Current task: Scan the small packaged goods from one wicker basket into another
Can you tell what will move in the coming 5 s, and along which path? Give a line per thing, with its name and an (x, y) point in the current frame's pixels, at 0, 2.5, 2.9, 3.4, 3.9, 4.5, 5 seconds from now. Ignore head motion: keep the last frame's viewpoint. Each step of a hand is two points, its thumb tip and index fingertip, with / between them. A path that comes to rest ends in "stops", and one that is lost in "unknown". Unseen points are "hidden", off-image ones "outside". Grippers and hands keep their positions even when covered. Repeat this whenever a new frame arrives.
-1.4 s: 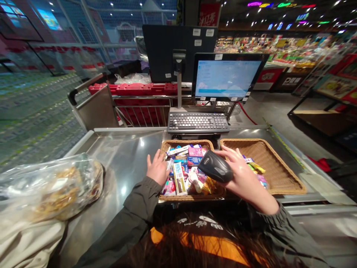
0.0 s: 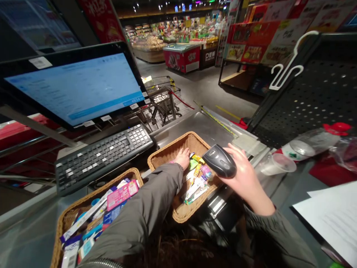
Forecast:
black barcode scanner: (220, 161) (218, 166) (197, 188) (112, 257) outside (110, 263) (168, 202)
white and blue candy stick: hidden hidden (144, 151) (56, 223) (46, 255) outside hidden
left hand: (189, 161)/(189, 158) (194, 161)/(192, 160) (141, 166)/(140, 171) (55, 239)/(58, 244) (47, 261)/(53, 264) outside (94, 239)/(93, 225)
right hand: (216, 170)/(218, 158) (213, 177)/(215, 163) (196, 198)/(193, 182) (122, 267)/(104, 251) outside outside/(106, 262) (168, 218)/(166, 199)

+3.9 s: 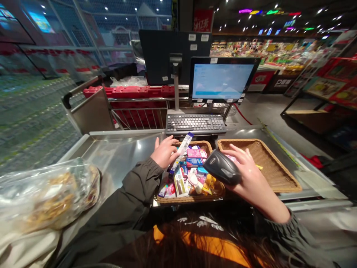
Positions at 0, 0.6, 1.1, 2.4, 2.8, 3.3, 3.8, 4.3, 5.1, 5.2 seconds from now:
black barcode scanner: (223, 167) (222, 170) (266, 161) (305, 166) (308, 167) (289, 163) (245, 160) (228, 162) (226, 168) (227, 168)
white and blue candy stick: (182, 150) (170, 175) hidden hidden hidden hidden (176, 183) (176, 183) hidden hidden
pink candy packet: hidden hidden hidden (242, 164) (246, 162) (251, 135) (207, 135) (186, 138) (188, 171) (190, 175)
left hand: (178, 154)/(177, 158) (171, 171)/(169, 176) (197, 160)/(196, 153) (235, 166)/(240, 157) (240, 159)/(244, 154) (238, 135)/(246, 125) (200, 138)/(200, 124) (178, 144)/(179, 128) (184, 180)/(181, 166) (186, 184)/(183, 170)
right hand: (225, 178)/(219, 164) (224, 180)/(220, 169) (263, 170)/(263, 158) (299, 172)/(304, 162) (300, 171)/(306, 161) (285, 170)/(285, 160) (247, 169)/(243, 157) (228, 173)/(224, 162) (226, 178)/(224, 167) (228, 178)/(225, 166)

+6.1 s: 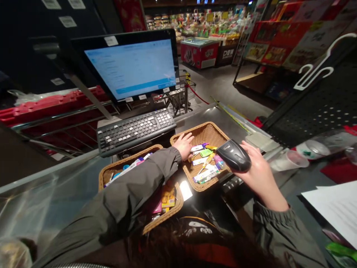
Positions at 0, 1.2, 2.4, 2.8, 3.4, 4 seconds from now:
black barcode scanner: (234, 156) (246, 146) (164, 191) (162, 196) (162, 198) (222, 162)
white and blue candy stick: (197, 148) (216, 141) (77, 176) (90, 188) (113, 187) hidden
left hand: (192, 156)/(190, 149) (203, 150)/(204, 145) (114, 159)/(122, 154) (120, 176)/(122, 170) (133, 184)/(128, 181) (174, 164)/(170, 158)
right hand: (231, 165)/(233, 155) (240, 153)/(244, 142) (168, 203)/(157, 187) (165, 209)/(157, 194) (166, 209)/(158, 194) (217, 172)/(221, 162)

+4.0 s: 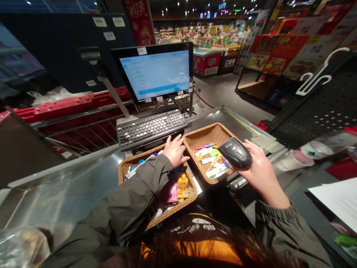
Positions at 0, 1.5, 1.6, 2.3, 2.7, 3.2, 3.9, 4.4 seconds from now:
black barcode scanner: (235, 153) (254, 143) (254, 143) (256, 143) (236, 150) (191, 168) (180, 174) (175, 175)
lime green candy pack: (214, 153) (214, 153) (214, 153) (223, 131) (203, 122) (155, 139) (140, 153) (132, 164)
left hand: (188, 158)/(184, 152) (213, 155)/(212, 149) (214, 156)/(212, 151) (219, 130)/(219, 129) (195, 125)/(196, 122) (145, 142)/(145, 141) (131, 158)/(131, 156) (126, 169)/(126, 168)
right hand: (232, 162)/(234, 153) (251, 149)/(252, 141) (250, 149)/(252, 141) (251, 149)/(254, 139) (235, 156)/(232, 144) (196, 176)/(186, 164) (184, 184)/(176, 174) (180, 186)/(172, 174)

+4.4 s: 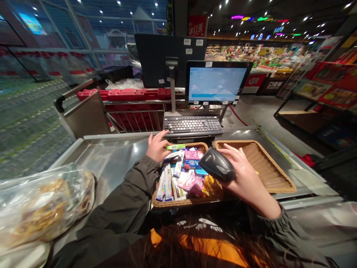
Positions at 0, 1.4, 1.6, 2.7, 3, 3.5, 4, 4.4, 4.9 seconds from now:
black barcode scanner: (217, 165) (293, 177) (296, 179) (301, 175) (290, 168) (240, 166) (218, 168) stops
yellow wrapped lollipop: hidden hidden hidden (249, 156) (258, 136) (216, 135) (193, 140) (193, 141) (189, 148)
left hand: (170, 149)/(170, 149) (231, 163)/(233, 161) (234, 165)/(237, 165) (247, 153)/(250, 155) (248, 132)/(242, 135) (203, 132)/(197, 138) (182, 138)/(179, 144) (183, 140)/(179, 145) (178, 148)/(175, 153)
right hand: (220, 175)/(215, 163) (288, 184)/(290, 176) (291, 185)/(293, 176) (295, 180)/(299, 172) (285, 174)/(287, 164) (241, 174)/(237, 161) (221, 177)/(215, 164) (222, 177)/(216, 166) (221, 179)/(218, 166)

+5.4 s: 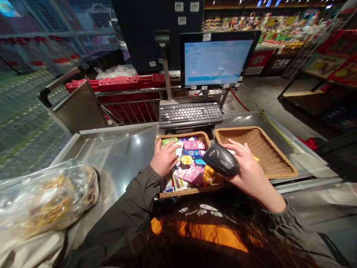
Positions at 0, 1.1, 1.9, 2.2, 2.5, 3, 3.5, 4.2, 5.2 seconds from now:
black barcode scanner: (221, 159) (287, 158) (311, 160) (309, 158) (296, 155) (240, 152) (225, 155) (228, 159) (296, 160)
yellow wrapped lollipop: (186, 160) hidden hidden hidden hidden (199, 164) (199, 164) (199, 164) hidden
yellow and white candy roll: hidden hidden hidden hidden (246, 124) (202, 124) (183, 128) (190, 154) hidden
left hand: (178, 159)/(176, 162) (235, 154)/(236, 152) (252, 154)/(252, 151) unknown
right hand: (222, 170)/(218, 158) (281, 164)/(285, 156) (304, 165)/(308, 159) (300, 163)/(307, 154) (290, 161)/(294, 150) (242, 160)/(237, 148) (227, 165)/(220, 153) (228, 170)/(225, 158) (289, 166)/(294, 157)

